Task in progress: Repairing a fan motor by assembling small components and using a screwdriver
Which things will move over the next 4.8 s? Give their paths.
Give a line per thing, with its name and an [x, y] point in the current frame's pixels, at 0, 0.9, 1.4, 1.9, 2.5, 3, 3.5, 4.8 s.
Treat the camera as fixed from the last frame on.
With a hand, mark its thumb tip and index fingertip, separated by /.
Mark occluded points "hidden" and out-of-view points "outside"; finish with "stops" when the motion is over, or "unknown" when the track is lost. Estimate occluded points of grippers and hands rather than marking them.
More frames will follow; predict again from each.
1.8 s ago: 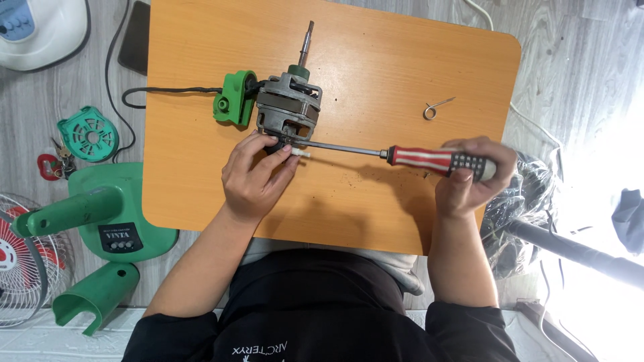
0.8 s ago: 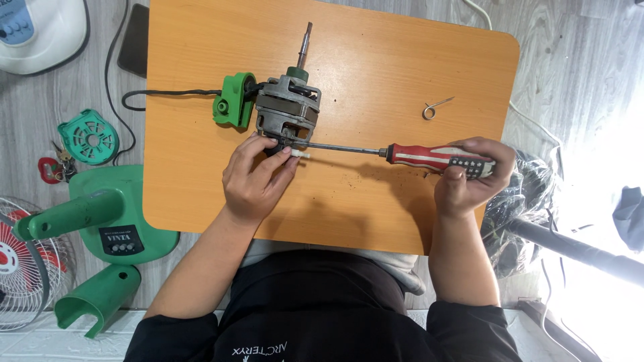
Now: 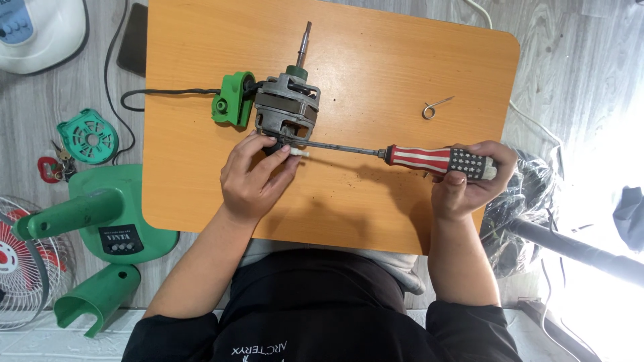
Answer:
flag-pattern screwdriver: [397, 156] [395, 158] [433, 162] [420, 160] [424, 163] [420, 168] [419, 172] [412, 175]
fan motor with green bracket and cord: [286, 106] [286, 107] [287, 107] [288, 107] [302, 121] [316, 129] [320, 132] [306, 124]
left hand: [293, 153]/[289, 149] [291, 157]/[279, 145] [289, 155]/[280, 147] [289, 159]/[270, 138] [289, 166]/[284, 147] [310, 172]/[312, 154] [319, 167]/[323, 135] [283, 131]/[287, 119]
right hand: [453, 179]/[476, 156] [453, 178]/[481, 165] [515, 174]/[525, 156] [496, 161]/[507, 142] [506, 156]/[509, 138] [502, 153]/[502, 136] [505, 158]/[507, 137] [489, 156]/[491, 135]

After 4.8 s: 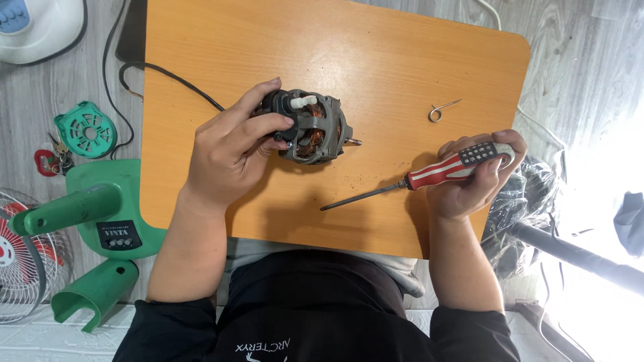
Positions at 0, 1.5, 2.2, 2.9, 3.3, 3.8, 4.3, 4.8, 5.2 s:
flag-pattern screwdriver: [417, 180] [413, 181] [366, 168] [376, 154] [366, 153] [431, 142] [434, 141] [450, 136] [409, 147]
fan motor with green bracket and cord: [310, 128] [315, 134] [314, 127] [306, 95] [298, 92] [295, 88] stops
small metal screw: hidden hidden hidden [283, 178] [280, 177] [336, 196] [328, 182] [343, 168] [304, 170]
left hand: [286, 134]/[291, 121] [288, 134]/[288, 123] [290, 122]/[286, 110] [281, 59]/[284, 53] [263, 49]/[268, 46] [261, 56]/[257, 42] [344, 188]/[342, 153] [306, 156]/[317, 147] [253, 94]/[275, 96]
right hand: [497, 164]/[499, 142] [487, 167]/[493, 147] [421, 166]/[435, 142] [435, 142]/[448, 122] [421, 137]/[433, 117] [495, 115]/[471, 105] [506, 119]/[485, 104] [523, 119]/[503, 104] [490, 133]/[489, 113]

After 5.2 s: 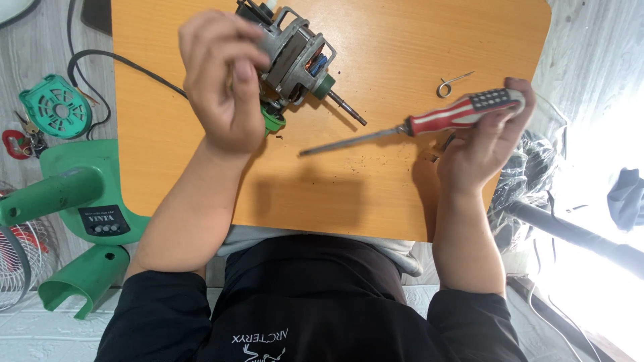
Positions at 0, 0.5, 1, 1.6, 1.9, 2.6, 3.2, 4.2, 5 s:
flag-pattern screwdriver: [416, 126] [520, 142] [552, 153] [546, 173] [523, 148] [503, 136] [512, 130] [486, 128] [477, 127]
small metal screw: [301, 154] [391, 175] [432, 171] [430, 164] [400, 165] [373, 156] [362, 130] [338, 110] [330, 114]
left hand: [240, 65]/[266, 67] [260, 61]/[268, 52] [272, 64]/[270, 54] [284, 69]/[280, 64] [361, 148]/[354, 134] [375, 162]/[373, 149] [357, 131]/[360, 121] [338, 114]/[334, 113] [330, 119]/[322, 115]
right hand: [507, 111]/[506, 87] [637, 127]/[635, 85] outside outside outside [624, 146]/[612, 95] [628, 147]/[604, 108] [595, 164]/[597, 120] [580, 157]/[579, 118]

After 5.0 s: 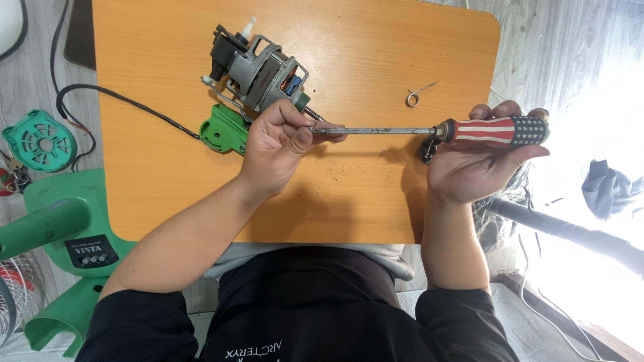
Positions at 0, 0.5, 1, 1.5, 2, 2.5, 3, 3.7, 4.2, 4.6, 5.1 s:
flag-pattern screwdriver: [448, 131] [443, 128] [442, 131] [363, 152] [448, 127] [450, 129] [448, 130] [436, 110] [434, 107] [430, 111] [429, 114]
small metal screw: [311, 129] [307, 124] [304, 117] [354, 170] [317, 135] [316, 133] [313, 124] [321, 114] [319, 112] [313, 117] [315, 116]
left hand: [311, 132]/[303, 130] [307, 125]/[302, 126] [305, 119]/[296, 121] [354, 173]/[352, 166] [316, 139]/[310, 135] [314, 138]/[308, 132] [311, 129]/[304, 126] [318, 130]/[313, 111] [318, 137]/[312, 110] [311, 123]/[309, 117] [301, 122]/[313, 118]
right hand: [541, 151]/[534, 116] [536, 150]/[533, 116] [537, 159]/[540, 121] [460, 152]/[452, 117] [541, 136]/[527, 104] [544, 143]/[533, 109] [548, 150]/[542, 117] [512, 110]/[505, 91] [504, 108]/[492, 88] [503, 114]/[496, 92] [509, 119]/[514, 96]

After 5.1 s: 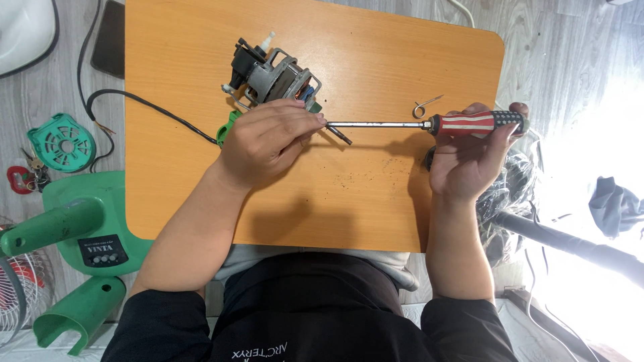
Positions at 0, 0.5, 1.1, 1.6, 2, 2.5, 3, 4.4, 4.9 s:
flag-pattern screwdriver: [435, 125] [433, 123] [435, 123] [435, 120] [438, 122] [441, 132] [439, 136] [439, 143] [448, 142]
fan motor with green bracket and cord: [278, 83] [278, 83] [285, 97] [332, 162] [338, 169] [342, 174] [344, 179] [344, 187] [344, 189]
small metal screw: [325, 124] [320, 127] [326, 130] [318, 120] [322, 130] [323, 149] [323, 162] [325, 169] hidden
left hand: [313, 128]/[324, 124] [326, 133]/[326, 121] [287, 103]/[259, 53] [305, 148]/[306, 128] [319, 148]/[318, 133] [324, 150]/[321, 145] [325, 171]/[321, 157] [328, 183]/[315, 164] [327, 182]/[317, 166]
right hand: [512, 131]/[517, 109] [506, 128]/[504, 104] [500, 118]/[493, 104] [506, 116]/[502, 106] [513, 118]/[506, 101] [519, 120]/[514, 106] [513, 117]/[508, 105] [516, 126]/[512, 108] [525, 132]/[569, 104]

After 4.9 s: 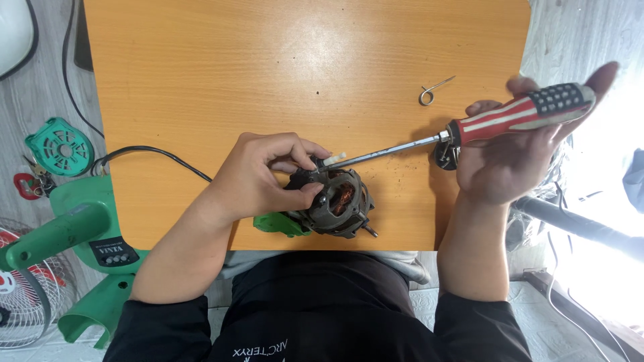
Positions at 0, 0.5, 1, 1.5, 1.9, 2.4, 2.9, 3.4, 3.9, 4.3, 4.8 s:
flag-pattern screwdriver: [458, 133] [449, 118] [443, 112] [447, 114] [449, 117] [453, 120] [456, 127] [453, 123] [450, 120] [447, 118] [451, 115]
left hand: [318, 191]/[305, 175] [321, 181]/[308, 167] [320, 178]/[307, 161] [312, 187]/[319, 159] [309, 183]/[312, 168] [311, 187]/[312, 172] [310, 180]/[317, 169] [311, 182]/[316, 172] [312, 182]/[331, 161] [311, 176]/[333, 146] [312, 167]/[333, 144]
right hand: [550, 123]/[608, 83] [546, 100]/[576, 68] [552, 100]/[558, 54] [554, 101]/[566, 50] [556, 105]/[570, 55] [549, 104]/[592, 55] [559, 116]/[588, 73] [561, 104]/[584, 64] [551, 105]/[572, 56] [542, 103]/[567, 53] [546, 97]/[586, 51]

